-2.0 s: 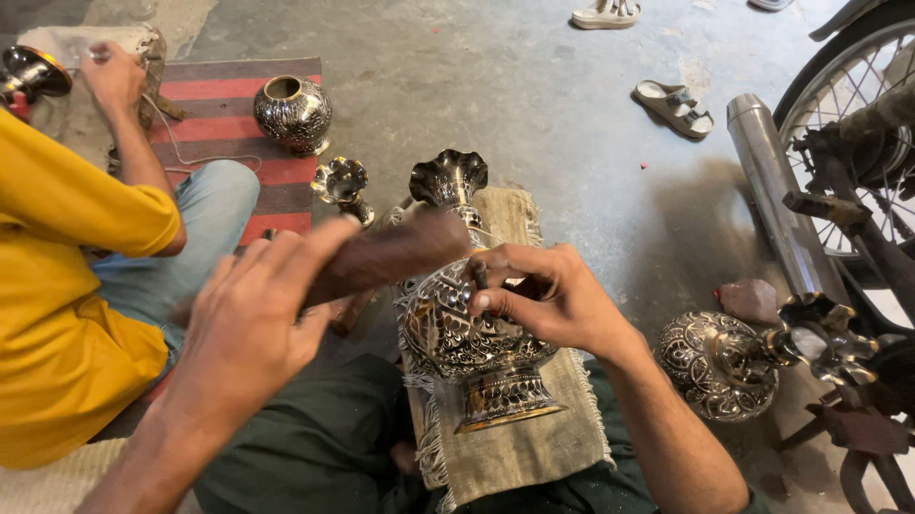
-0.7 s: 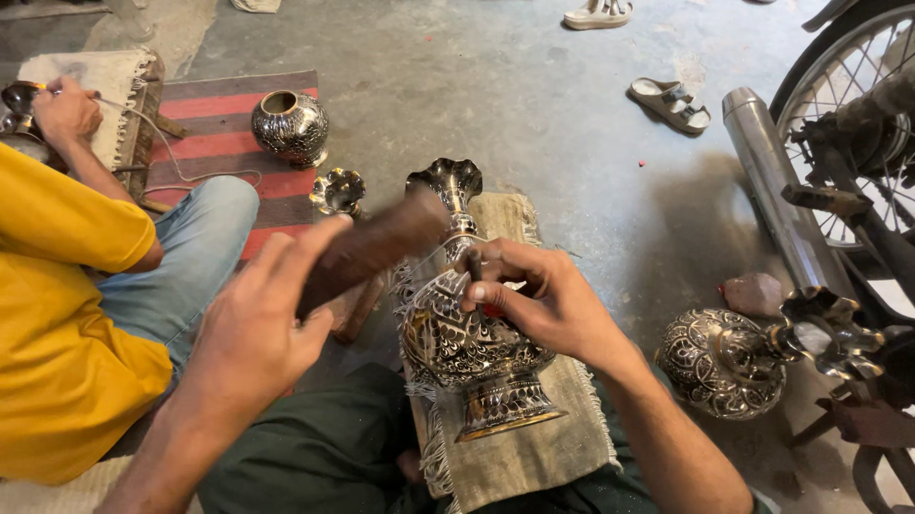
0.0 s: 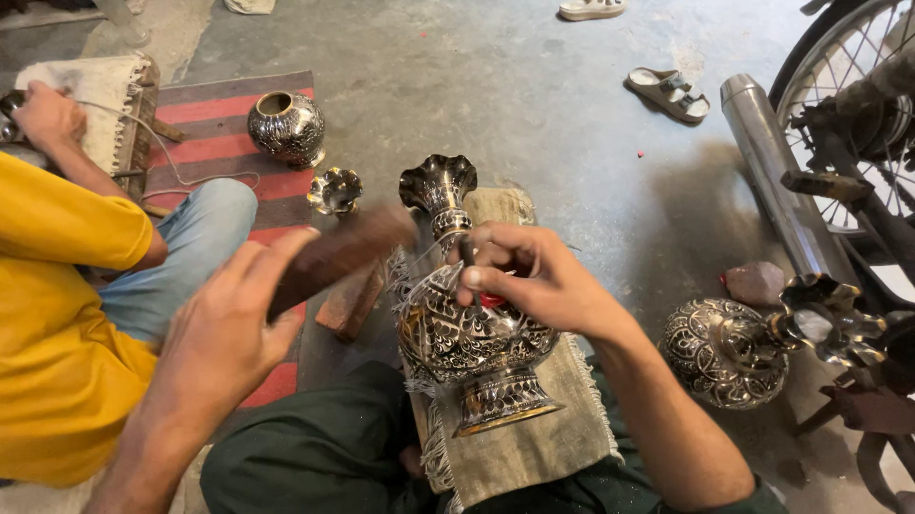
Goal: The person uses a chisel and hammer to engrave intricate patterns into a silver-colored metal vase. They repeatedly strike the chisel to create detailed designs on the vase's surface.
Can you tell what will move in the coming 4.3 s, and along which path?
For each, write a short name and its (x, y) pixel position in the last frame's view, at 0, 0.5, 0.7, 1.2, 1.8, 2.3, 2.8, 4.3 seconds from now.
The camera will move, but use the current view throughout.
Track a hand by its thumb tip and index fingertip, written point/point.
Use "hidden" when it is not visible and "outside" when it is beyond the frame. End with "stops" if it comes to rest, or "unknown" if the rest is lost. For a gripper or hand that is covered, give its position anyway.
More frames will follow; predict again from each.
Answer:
dark wooden mallet stick: (303, 277) (326, 331) (327, 324) (315, 307) (345, 310) (361, 307) (345, 312) (340, 295)
small metal chisel: (470, 264) (472, 291) (471, 291) (472, 295) (471, 297) (472, 296) (474, 297) (456, 286)
left hand: (305, 314)/(307, 236) (338, 386)/(313, 302) (330, 381)/(305, 289) (335, 358)/(307, 263) (334, 355)/(339, 261) (342, 346)/(326, 256) (333, 344)/(341, 260) (323, 336)/(301, 247)
right hand: (464, 281)/(451, 269) (470, 307)/(456, 276) (470, 310)/(456, 279) (472, 313)/(454, 276) (472, 316)/(458, 285) (471, 315)/(456, 290) (473, 317)/(456, 294) (461, 306)/(441, 281)

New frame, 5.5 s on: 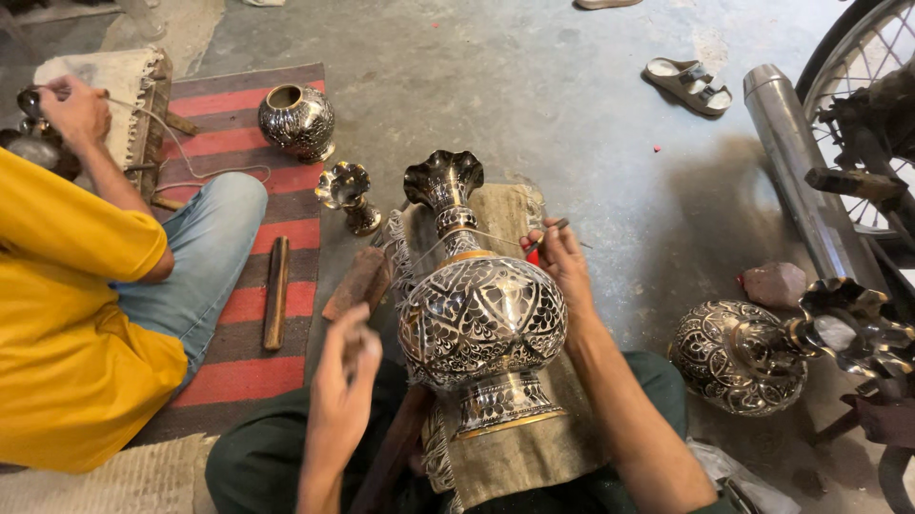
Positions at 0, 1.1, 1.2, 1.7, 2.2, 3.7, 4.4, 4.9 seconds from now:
dark wooden mallet stick: (396, 450) (396, 450) (395, 445) (312, 416) (286, 335) (265, 338) (284, 321) (275, 333)
small metal chisel: (548, 233) (511, 276) (476, 306) (454, 300) (451, 304) stops
left hand: (374, 345)/(366, 313) (373, 380)/(383, 366) (390, 439)/(386, 408) (351, 449)/(333, 411) (307, 370)/(287, 282) (305, 353)/(314, 265) (311, 345)/(310, 259) (314, 346)/(315, 253)
right hand: (550, 232)/(543, 224) (513, 285)/(512, 271) (475, 327)/(467, 312) (450, 320)/(445, 290) (449, 323)/(445, 287) (450, 325)/(438, 290) stops

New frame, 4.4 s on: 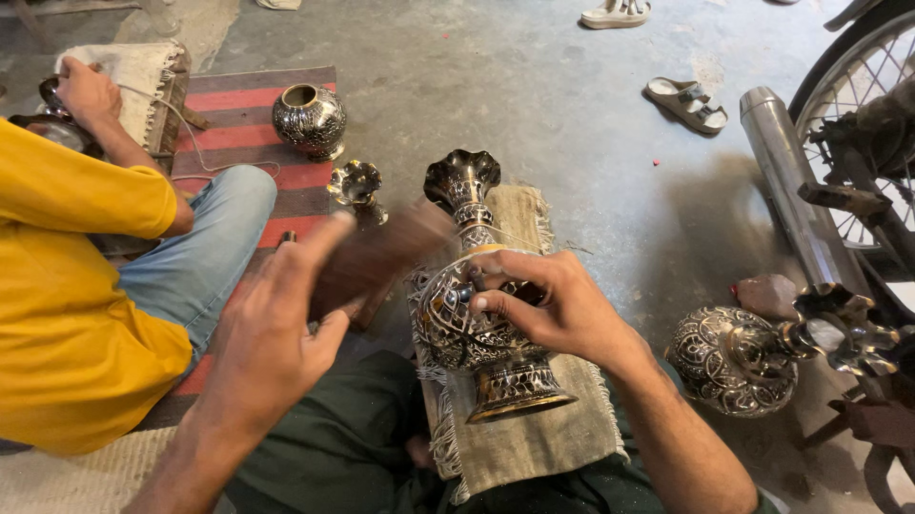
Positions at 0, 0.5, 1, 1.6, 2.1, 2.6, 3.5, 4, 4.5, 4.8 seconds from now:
dark wooden mallet stick: (343, 276) (340, 283) (346, 276) (332, 257) (336, 271) (348, 273) (350, 256) (350, 276) (348, 266) (348, 252)
left hand: (345, 315)/(354, 230) (349, 314)/(362, 223) (343, 313)/(361, 224) (337, 291)/(348, 200) (344, 317)/(326, 238) (350, 329)/(338, 245) (348, 310)/(350, 222) (347, 308)/(350, 229) (349, 301)/(352, 224) (356, 299)/(351, 220)
right hand: (475, 304)/(468, 270) (475, 299)/(466, 273) (480, 289)/(468, 260) (475, 283)/(464, 262) (482, 277)/(464, 248) (479, 286)/(467, 259) (477, 290)/(465, 262) (478, 288)/(467, 268) stops

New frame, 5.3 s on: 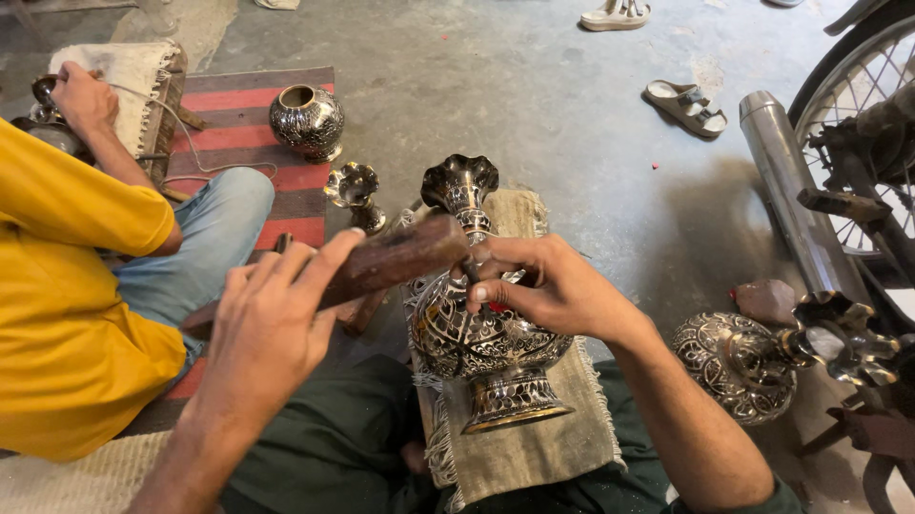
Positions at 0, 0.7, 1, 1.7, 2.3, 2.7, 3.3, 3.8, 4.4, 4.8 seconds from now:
dark wooden mallet stick: (337, 277) (339, 276) (332, 258) (355, 302) (367, 269) (383, 284) (366, 290) (380, 275) (373, 273) (363, 274)
small metal chisel: (475, 278) (470, 271) (463, 273) (488, 284) stops
left hand: (338, 316)/(351, 230) (338, 310)/(340, 221) (338, 309)/(333, 219) (350, 348)/(333, 263) (359, 317)/(345, 224) (355, 328)/(371, 232) (352, 318)/(365, 235) (358, 315)/(367, 233) (359, 308)/(361, 224) (354, 300)/(367, 220)
right hand: (471, 296)/(464, 285) (474, 284)/(458, 269) (470, 289)/(455, 276) (489, 298)/(481, 289) (488, 304)/(476, 280) (486, 307)/(477, 285) (487, 307)/(481, 291) (486, 307)/(481, 297) (488, 305)/(468, 277) (489, 302)/(479, 297)

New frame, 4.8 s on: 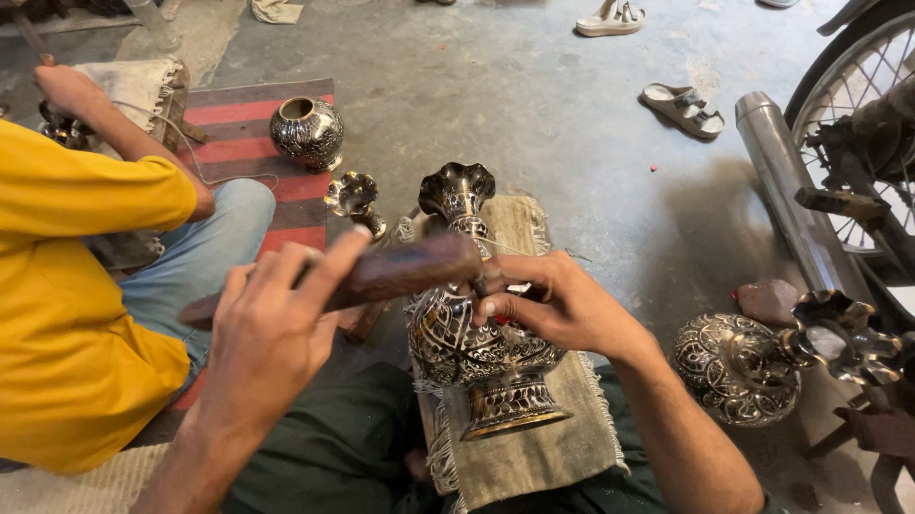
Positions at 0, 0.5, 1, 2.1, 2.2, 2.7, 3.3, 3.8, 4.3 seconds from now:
dark wooden mallet stick: (340, 284) (366, 272) (358, 291) (424, 460) (431, 453) (431, 453) (431, 453) (416, 472) (356, 432)
small metal chisel: (482, 293) (472, 277) (471, 285) (596, 221) (590, 236) (555, 251) (553, 247) (582, 290) (475, 298)
left hand: (349, 308)/(359, 230) (359, 319)/(348, 244) (342, 329)/(356, 241) (424, 494)/(417, 430) (406, 419)/(395, 376) (429, 276)/(444, 259) (401, 313)/(409, 297) (397, 457)/(402, 438) (396, 474)/(363, 422)
right hand: (482, 307)/(473, 303) (475, 296)/(465, 284) (470, 302)/(464, 300) (560, 229)/(567, 228) (567, 231)/(562, 241) (544, 241)/(542, 269) (546, 252)/(542, 256) (588, 283)/(574, 269) (468, 319)/(476, 306)

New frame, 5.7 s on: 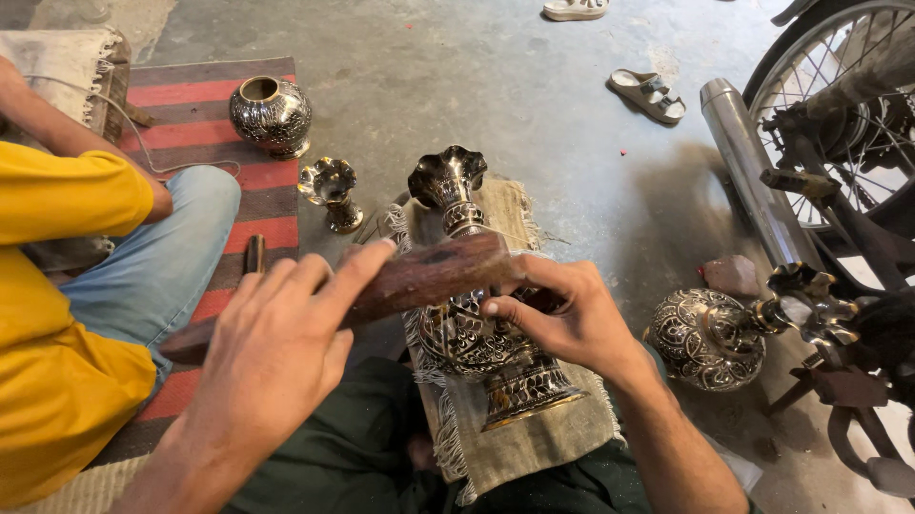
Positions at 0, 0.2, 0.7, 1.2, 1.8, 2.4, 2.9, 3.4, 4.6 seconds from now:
dark wooden mallet stick: (350, 298) (345, 294) (362, 282) (342, 287) (346, 273) (338, 253) (344, 268) (377, 259) (374, 250)
small metal chisel: (495, 294) (494, 291) (492, 293) (493, 292) (493, 287) (492, 275) stops
left hand: (355, 335)/(379, 230) (351, 337)/(373, 235) (350, 332)/(367, 237) (347, 322)/(362, 231) (348, 301)/(362, 215) (333, 296)/(371, 199) (341, 324)/(331, 237) (364, 312)/(364, 215) (364, 300)/(359, 210)
right hand: (489, 306)/(488, 282) (490, 306)/(484, 287) (490, 308)/(485, 283) (491, 308)/(481, 286) (491, 302)/(486, 285) (486, 294)/(484, 275) (499, 283)/(483, 259) (492, 291)/(482, 261) (490, 292)/(493, 282)

